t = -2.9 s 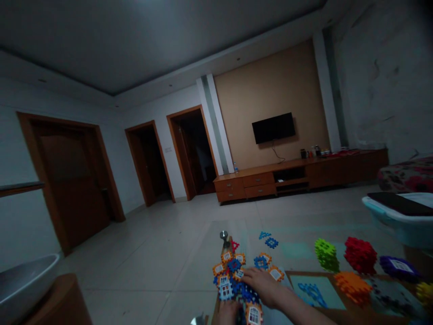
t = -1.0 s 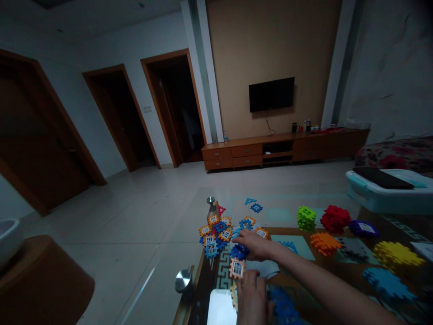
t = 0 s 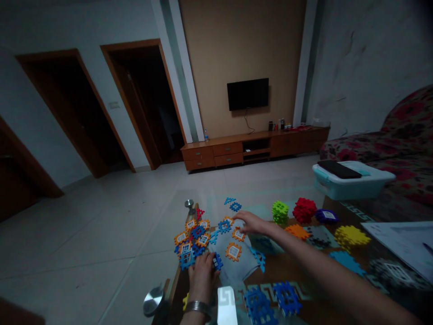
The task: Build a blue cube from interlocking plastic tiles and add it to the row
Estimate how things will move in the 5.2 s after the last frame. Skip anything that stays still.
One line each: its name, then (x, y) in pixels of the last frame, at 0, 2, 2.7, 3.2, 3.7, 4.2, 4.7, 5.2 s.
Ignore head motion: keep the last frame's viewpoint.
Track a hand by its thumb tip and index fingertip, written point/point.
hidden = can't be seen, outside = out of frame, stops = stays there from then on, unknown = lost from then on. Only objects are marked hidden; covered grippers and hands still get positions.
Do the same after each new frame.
stack of medium blue tiles: (260, 306) (260, 306) (260, 306) (260, 306) (256, 303) (257, 296) stops
blue square tile: (235, 207) (235, 207) (243, 230) (289, 287) (289, 288) (285, 283) (284, 287) (283, 288)
right hand: (242, 234)/(232, 222) (241, 227)/(237, 219) (247, 241)/(239, 214) (306, 305)/(282, 257) (299, 305)/(277, 259) (295, 298)/(274, 256) (295, 306)/(271, 260) (295, 307)/(270, 262)

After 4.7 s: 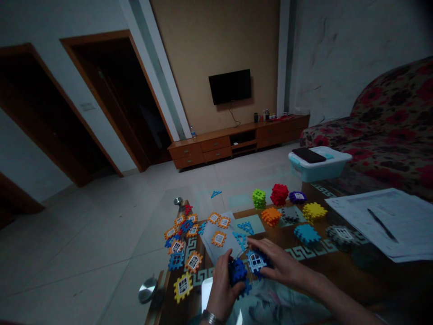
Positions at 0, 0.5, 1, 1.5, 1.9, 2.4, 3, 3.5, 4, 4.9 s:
stack of medium blue tiles: (237, 273) (237, 273) (238, 281) (239, 276) (235, 273) (236, 275) (237, 280) (233, 277) stops
blue square tile: (256, 260) (256, 261) (258, 258) (258, 258) (259, 252) (260, 245) hidden hidden hidden hidden
blue window tile: (177, 260) (177, 260) (177, 260) (177, 260) (177, 260) (177, 260) (177, 260) (177, 260) (180, 264) (189, 270)
left hand: (238, 287)/(231, 253) (237, 287)/(234, 255) (238, 301)/(232, 262) (239, 295)/(232, 258) (237, 288)/(229, 258) (238, 294)/(235, 270) (244, 310)/(221, 261) (198, 284)/(200, 264) (182, 270)/(172, 259) (178, 275)/(178, 263)
right hand: (265, 273)/(246, 241) (264, 274)/(245, 242) (268, 268)/(248, 238) (268, 269)/(247, 238) (266, 265)/(249, 235) (265, 255)/(254, 228) (246, 291)/(230, 264) (204, 247)/(196, 243) (189, 241)/(181, 235) (236, 270)/(227, 266)

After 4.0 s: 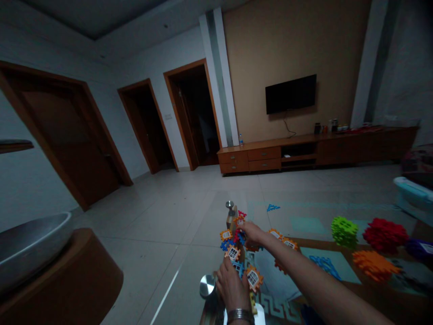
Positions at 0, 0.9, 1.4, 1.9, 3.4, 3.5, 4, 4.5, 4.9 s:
stack of dark blue tiles: outside outside outside outside outside outside (369, 324) outside outside
blue window tile: (237, 268) (255, 280) (298, 300) (320, 293) hidden hidden hidden hidden hidden
left hand: (239, 275)/(229, 258) (245, 280)/(242, 267) (284, 290)/(273, 273) (226, 256)/(229, 245) (280, 315)/(273, 294) outside/(335, 313) outside/(352, 302) outside/(349, 286) outside/(368, 322)
right hand: (246, 247)/(237, 236) (321, 313)/(308, 301) outside/(283, 283) outside/(309, 282) (389, 295)/(363, 277) (392, 300)/(366, 281) (381, 317)/(349, 298) outside/(358, 293) outside/(357, 292)

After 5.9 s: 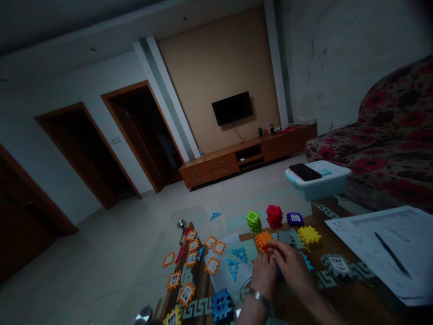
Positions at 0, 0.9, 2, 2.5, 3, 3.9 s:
orange window tile: (187, 294) (187, 294) (187, 294) (191, 304) (208, 312) hidden
orange and white tile: (212, 265) (212, 265) hidden (193, 281) (188, 285) hidden
left hand: (280, 275)/(277, 255) (222, 298)/(231, 288) (217, 274)/(216, 252) (192, 317)/(193, 288) (182, 298)/(182, 282) (208, 316)/(216, 296)
right hand: (276, 252)/(264, 247) (227, 267)/(218, 258) (240, 268)/(231, 266) (208, 291)/(198, 280) (201, 290)/(197, 277) unknown

